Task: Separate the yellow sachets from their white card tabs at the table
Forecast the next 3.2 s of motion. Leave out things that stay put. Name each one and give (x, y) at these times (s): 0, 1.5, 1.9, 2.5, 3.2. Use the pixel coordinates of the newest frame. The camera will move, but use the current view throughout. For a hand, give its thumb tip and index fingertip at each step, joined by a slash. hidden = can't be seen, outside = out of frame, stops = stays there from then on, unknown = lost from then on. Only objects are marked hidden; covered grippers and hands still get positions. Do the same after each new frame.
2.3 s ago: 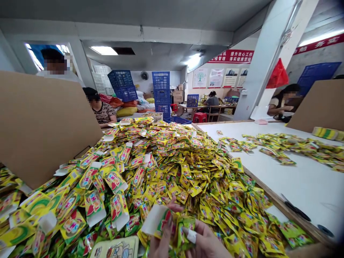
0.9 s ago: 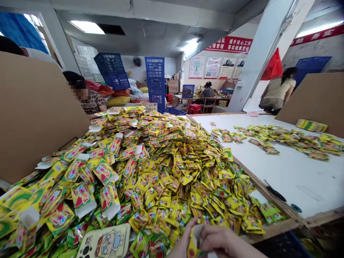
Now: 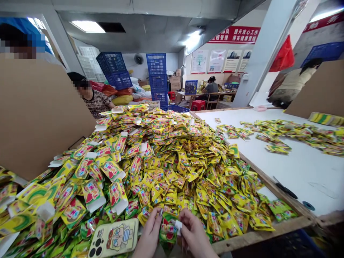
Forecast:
bunch of green and yellow sachets: (168, 227) (178, 195) hidden hidden hidden
small yellow carton with white flap: hidden hidden (183, 214) (238, 173) hidden
right hand: (176, 221)/(180, 225) (186, 204)/(177, 199) (198, 221)/(179, 214) (255, 187)/(250, 176) (199, 202)/(189, 198)

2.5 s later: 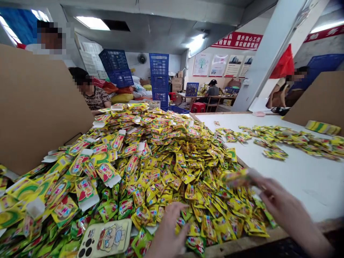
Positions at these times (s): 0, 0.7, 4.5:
left hand: (187, 226)/(188, 210) (165, 203)/(163, 198) (180, 233)/(177, 219)
right hand: (252, 193)/(247, 181) (194, 206)/(184, 201) (263, 189)/(260, 180)

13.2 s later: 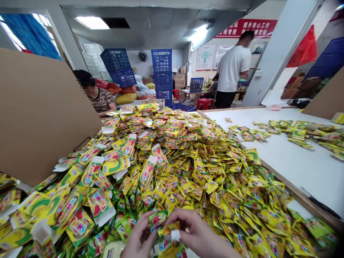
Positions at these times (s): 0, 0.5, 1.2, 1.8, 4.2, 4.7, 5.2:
bunch of yellow and green sachets: (164, 229) (180, 221) (206, 216) (194, 231) hidden hidden hidden
small yellow carton with white flap: (148, 172) (148, 172) (137, 176) (173, 218) (192, 238) (196, 243) hidden
right hand: (172, 234)/(168, 227) (182, 223)/(178, 201) (205, 224)/(200, 207) (193, 240)/(186, 219) (212, 243)/(197, 240) (208, 257)/outside unknown

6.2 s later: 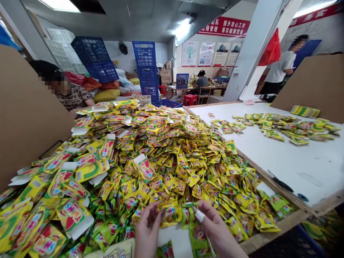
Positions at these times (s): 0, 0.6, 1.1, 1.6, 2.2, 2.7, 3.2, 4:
small yellow carton with white flap: (145, 168) (145, 168) (136, 168) (164, 222) (172, 235) (246, 155) hidden hidden
bunch of green and yellow sachets: (180, 214) (180, 214) (188, 207) (166, 201) hidden hidden hidden hidden
bunch of green and yellow sachets: hidden hidden hidden hidden hidden hidden (196, 230) (182, 214)
left hand: (163, 211)/(160, 205) (160, 196)/(158, 188) (146, 170)/(131, 163) (176, 233)/(174, 218) (182, 255)/(179, 223) (169, 216)/(169, 199) (171, 227)/(174, 212) (180, 219)/(181, 204)
right hand: (193, 212)/(194, 213) (181, 210)/(179, 205) (196, 211)/(187, 204) (169, 205)/(166, 200) (187, 227)/(176, 243) (256, 173)/(255, 161) (212, 243)/(201, 236) (185, 213)/(188, 201)

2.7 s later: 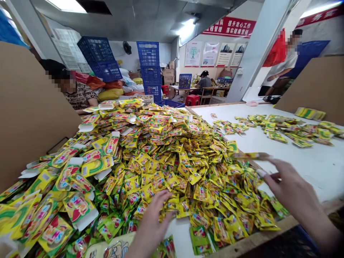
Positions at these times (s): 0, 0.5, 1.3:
bunch of green and yellow sachets: hidden (198, 227) (185, 211)
left hand: (172, 212)/(172, 196) (173, 223)/(177, 209) (183, 215)/(184, 202)
right hand: (260, 173)/(258, 162) (214, 241)/(203, 234) (188, 209)/(191, 199)

